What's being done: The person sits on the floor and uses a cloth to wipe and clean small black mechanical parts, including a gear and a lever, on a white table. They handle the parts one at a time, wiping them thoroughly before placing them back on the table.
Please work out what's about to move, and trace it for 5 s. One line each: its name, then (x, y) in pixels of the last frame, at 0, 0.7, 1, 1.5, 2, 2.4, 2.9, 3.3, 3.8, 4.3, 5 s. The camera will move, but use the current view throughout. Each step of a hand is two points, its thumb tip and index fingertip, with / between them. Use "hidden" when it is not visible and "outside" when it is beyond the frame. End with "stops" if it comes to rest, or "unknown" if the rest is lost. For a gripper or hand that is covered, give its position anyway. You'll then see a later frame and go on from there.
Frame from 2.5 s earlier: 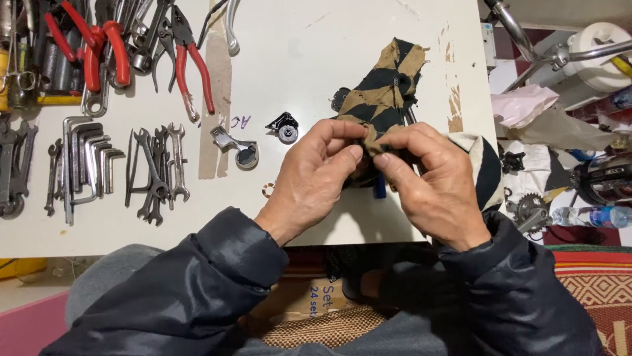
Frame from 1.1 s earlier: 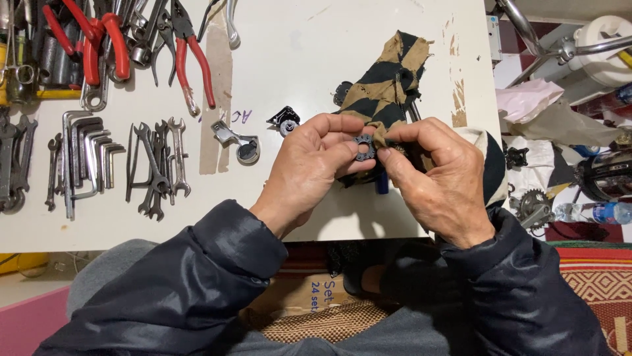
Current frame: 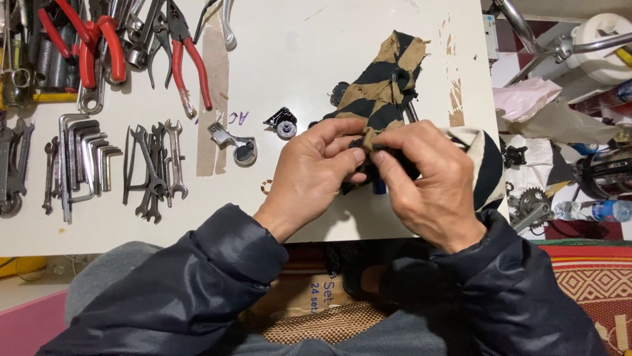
small black gear ring: (359, 146) (369, 147) (373, 147) (374, 146) (370, 145) (358, 144) (359, 144) (359, 147) (358, 151) (357, 152) (353, 152)
left hand: (357, 156)/(364, 126) (363, 167)/(373, 135) (369, 163)/(372, 135) (371, 164)/(377, 137) (373, 163)/(373, 137) (352, 149)/(357, 130) (354, 157)/(358, 141) (355, 158)/(360, 145) (355, 158)/(365, 137) (354, 166)/(363, 148) (349, 168)/(358, 149)
right hand: (383, 155)/(375, 146) (386, 151)/(381, 139) (390, 153)/(379, 143) (388, 156)/(382, 146) (385, 159)/(381, 153) (392, 153)/(387, 141) (379, 155)/(377, 148) (378, 151)/(376, 145) (381, 152)/(377, 146) (371, 153)/(368, 147) (364, 151)/(356, 144)

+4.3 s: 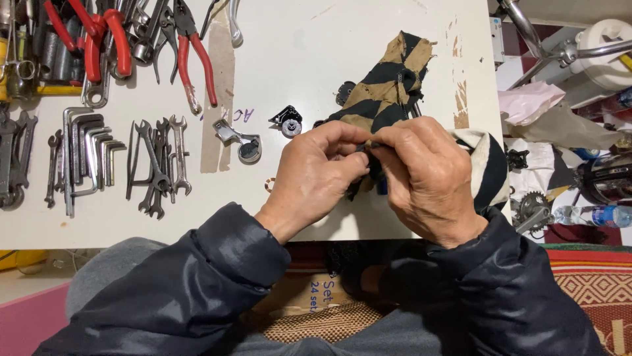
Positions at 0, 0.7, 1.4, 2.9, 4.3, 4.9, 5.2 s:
tan and black striped cloth: (388, 95) (389, 94) (391, 93) (390, 92) (390, 95) (392, 102) (395, 111)
left hand: (361, 162)/(371, 143) (356, 163)/(366, 144) (360, 161)/(367, 140) (354, 161)/(369, 145) (358, 160)/(361, 136) stops
right hand: (380, 148)/(377, 142) (372, 146)/(364, 139) (374, 147)/(369, 143) (373, 148)/(362, 140) (393, 144)/(385, 132) (405, 133)/(404, 124) (441, 122)/(438, 110)

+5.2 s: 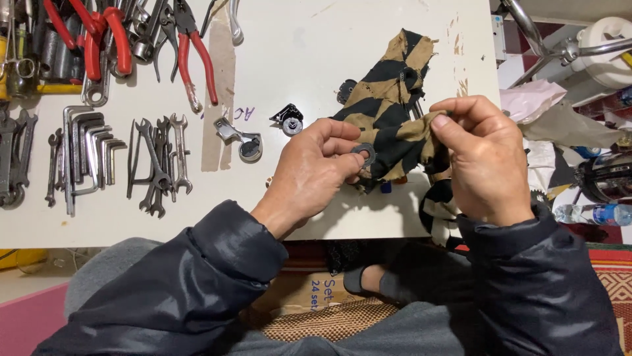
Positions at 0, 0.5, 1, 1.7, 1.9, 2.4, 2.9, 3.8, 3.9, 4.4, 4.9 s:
tan and black striped cloth: (393, 111) (388, 107) (389, 109) (379, 107) (379, 108) (423, 101) (386, 112) (385, 107) (384, 108) (384, 112) (382, 113)
left hand: (358, 161)/(358, 137) (355, 162)/(358, 137) (352, 161)/(356, 137) (354, 171)/(363, 141) (351, 176)/(362, 147) (350, 174)/(359, 150) (361, 164)/(368, 141) (363, 168)/(365, 147) (366, 168)/(366, 149) (366, 170)/(371, 141) (363, 174)/(371, 160)
right hand: (438, 122)/(435, 110) (378, 194)/(384, 157) (407, 160)/(396, 137) (388, 160)/(384, 146) (381, 168)/(381, 159) (474, 115)/(476, 94) (393, 158)/(387, 143) (384, 155)/(388, 139) (386, 151)/(390, 136) (396, 159)/(398, 144) (388, 162)/(386, 140)

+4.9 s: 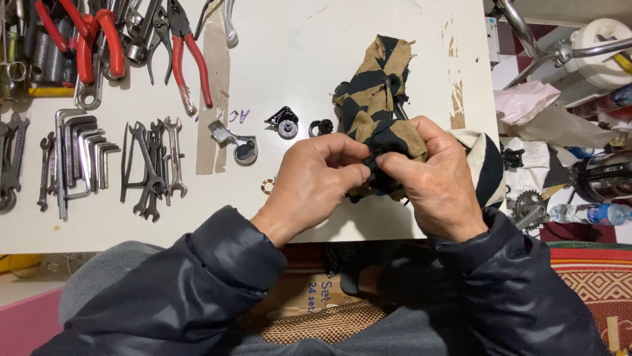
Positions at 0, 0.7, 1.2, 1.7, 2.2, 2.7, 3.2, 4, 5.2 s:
small black gear ring: (370, 163) (377, 164) (375, 165) (366, 158) (368, 158) (367, 158) (370, 159) (359, 152) (369, 161)
left hand: (361, 175)/(368, 160) (363, 172)/(374, 147) (361, 171)/(372, 150) (355, 164)/(367, 146) (364, 172)/(369, 133) (357, 166)/(367, 136) (361, 170)/(369, 144) (358, 162)/(364, 130) (359, 171)/(364, 142)
right hand: (386, 163)/(384, 141) (396, 166)/(392, 144) (397, 168)/(391, 141) (409, 151)/(408, 121) (392, 158)/(399, 139) (386, 161)/(390, 145) (390, 158)/(393, 140) (391, 155)/(396, 135) (395, 160)/(395, 145)

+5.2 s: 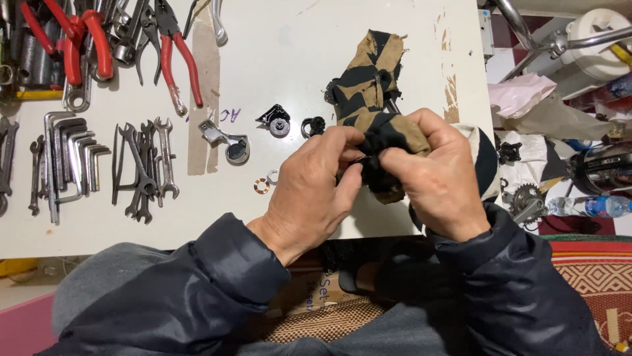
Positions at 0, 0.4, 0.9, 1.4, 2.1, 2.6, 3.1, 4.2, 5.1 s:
small black gear ring: (363, 160) (358, 157) (361, 160) (361, 165) (358, 157) (356, 152) (365, 152) (366, 143) (357, 155)
left hand: (354, 170)/(358, 140) (351, 167)/(354, 129) (356, 171)/(359, 136) (355, 175)/(361, 139) (356, 168)/(358, 142) (346, 158)/(356, 143) (353, 154)/(363, 137) (353, 148)/(367, 138) (345, 141)/(367, 137)
right hand: (390, 158)/(390, 143) (377, 161)/(380, 149) (392, 155)/(393, 139) (384, 163)/(385, 149) (386, 154)/(392, 133) (381, 162)/(381, 139) (384, 156)/(390, 121) (380, 150)/(376, 137) (396, 170)/(376, 157)

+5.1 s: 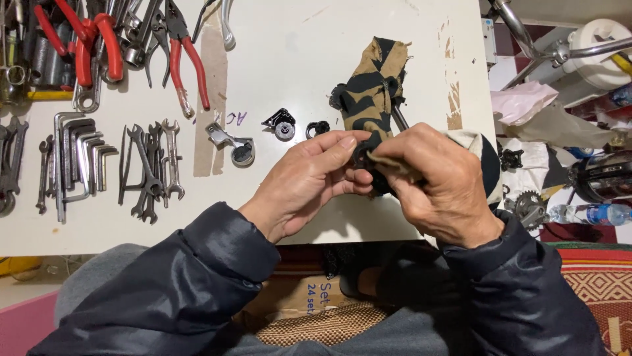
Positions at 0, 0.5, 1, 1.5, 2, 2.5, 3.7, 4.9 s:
tan and black striped cloth: (374, 109) (373, 109) (375, 109) (379, 110) (379, 110) (375, 113) (445, 101) (455, 101)
small black gear ring: (361, 157) (364, 156) (365, 157) (371, 148) (373, 149) (357, 155) (285, 202) (285, 202)
black shifter part with silver disc: (280, 125) (280, 125) (280, 125) (280, 125) (280, 125) (280, 125) (280, 125) (271, 109)
left hand: (349, 143)/(371, 140) (353, 147)/(372, 142) (354, 150)/(367, 137) (361, 154)/(377, 138) (363, 156)/(376, 140) (345, 146)/(362, 136) (273, 172)/(273, 168) (265, 128)/(258, 95)
right hand: (399, 173)/(380, 159) (391, 168)/(377, 150) (386, 167)/(375, 156) (380, 163)/(381, 152) (382, 159)/(383, 146) (384, 166)/(380, 155) (526, 94)/(510, 83) (529, 95)/(515, 86)

